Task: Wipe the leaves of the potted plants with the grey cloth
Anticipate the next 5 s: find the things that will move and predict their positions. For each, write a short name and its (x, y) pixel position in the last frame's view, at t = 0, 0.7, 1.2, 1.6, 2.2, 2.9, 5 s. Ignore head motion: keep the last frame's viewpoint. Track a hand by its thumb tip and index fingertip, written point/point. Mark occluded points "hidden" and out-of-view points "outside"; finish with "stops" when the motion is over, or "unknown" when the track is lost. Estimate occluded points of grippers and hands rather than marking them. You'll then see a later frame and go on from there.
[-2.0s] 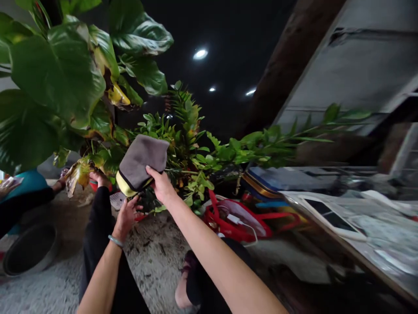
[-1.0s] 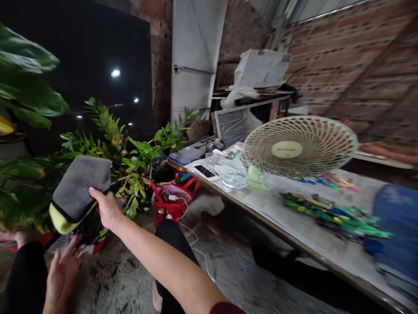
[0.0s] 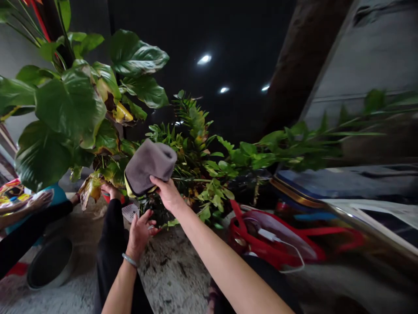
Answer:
grey and yellow cloth: (150, 167) (168, 229) (175, 206) (180, 224) (176, 235) (202, 305) (186, 225)
left hand: (136, 213)/(149, 211) (137, 213)/(151, 213) (158, 239)/(164, 233) (153, 226)/(155, 220) (167, 259)/(158, 235) (183, 293)/(183, 253) (150, 213)/(149, 202)
right hand: (151, 182)/(152, 180) (169, 215)/(169, 211) (176, 210)/(179, 212) (179, 245)/(183, 227) (212, 263)/(197, 231) (220, 310)/(186, 279) (190, 207)/(187, 204)

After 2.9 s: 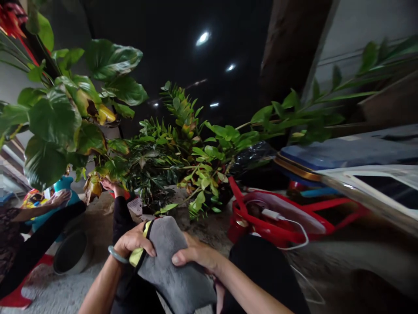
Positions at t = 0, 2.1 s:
grey and yellow cloth: (171, 263) (167, 206)
left hand: (157, 256)/(165, 229) (141, 201)/(141, 192)
right hand: (177, 262)/(160, 246) (169, 191)/(168, 189)

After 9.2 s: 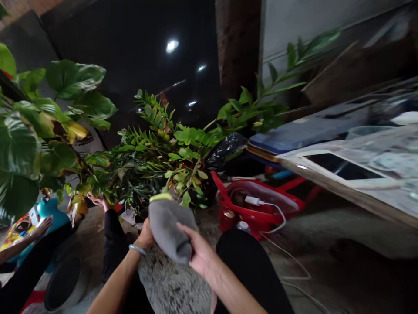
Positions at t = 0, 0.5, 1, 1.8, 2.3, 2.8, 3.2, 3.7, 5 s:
grey and yellow cloth: (171, 227) (158, 220) (141, 210) (140, 195) (135, 214) (135, 230) (137, 221) (124, 217) (143, 198)
right hand: (176, 219)/(178, 220) (158, 208)/(161, 209) (142, 206)/(143, 207) (138, 198)/(144, 187) (132, 208)/(142, 199) (135, 222)/(144, 215) (138, 213)/(141, 212) (124, 213)/(129, 213) (140, 198)/(150, 189)

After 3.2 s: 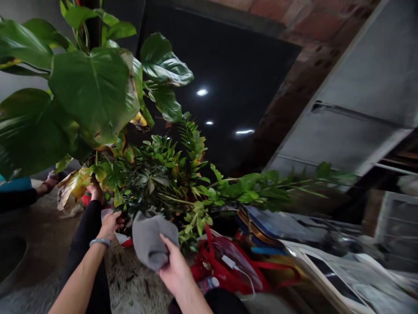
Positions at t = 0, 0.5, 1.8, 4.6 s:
grey and yellow cloth: (153, 238) (143, 227) (182, 220) (171, 200)
left hand: (123, 211)/(119, 212) (124, 212)/(122, 215) (122, 213)/(123, 214) (126, 203)/(127, 197)
right hand: (160, 230)/(159, 228) (148, 224)/(147, 224) (187, 220)/(190, 213) (177, 202)/(179, 197)

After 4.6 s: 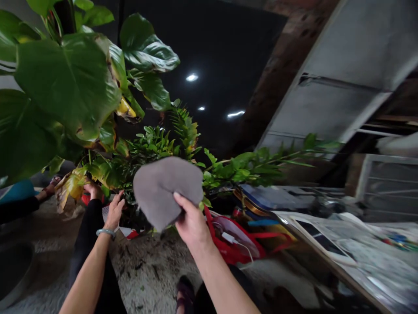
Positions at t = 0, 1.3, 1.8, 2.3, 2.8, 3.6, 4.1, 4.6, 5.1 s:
grey and yellow cloth: (167, 190) (164, 203) (178, 186) (183, 175) (192, 176) (141, 240) (154, 236) (146, 251) outside
left hand: (125, 199)/(125, 193) (123, 194)/(123, 191) (128, 197)/(126, 199) (130, 201)/(127, 205) (131, 205)/(127, 208) unknown
right hand: (172, 192)/(174, 186) (166, 207)/(165, 208) (175, 193)/(177, 192) (180, 185)/(181, 180) (187, 187)/(192, 184) (151, 232)/(152, 225) (161, 222)/(160, 223) (153, 242)/(151, 237) (239, 304)/(232, 302)

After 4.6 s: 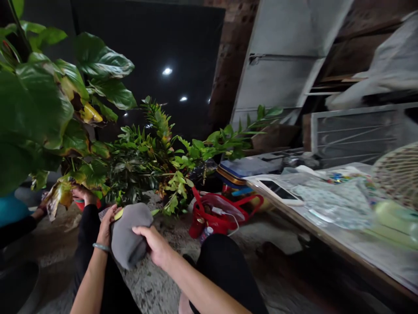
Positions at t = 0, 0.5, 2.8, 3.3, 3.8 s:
grey and yellow cloth: (131, 234) (200, 270) (195, 205) (196, 193) (203, 189)
right hand: (135, 225)/(135, 222) (209, 255)/(206, 256) (205, 207)/(208, 211) (201, 194)/(198, 195) (206, 197)/(204, 195)

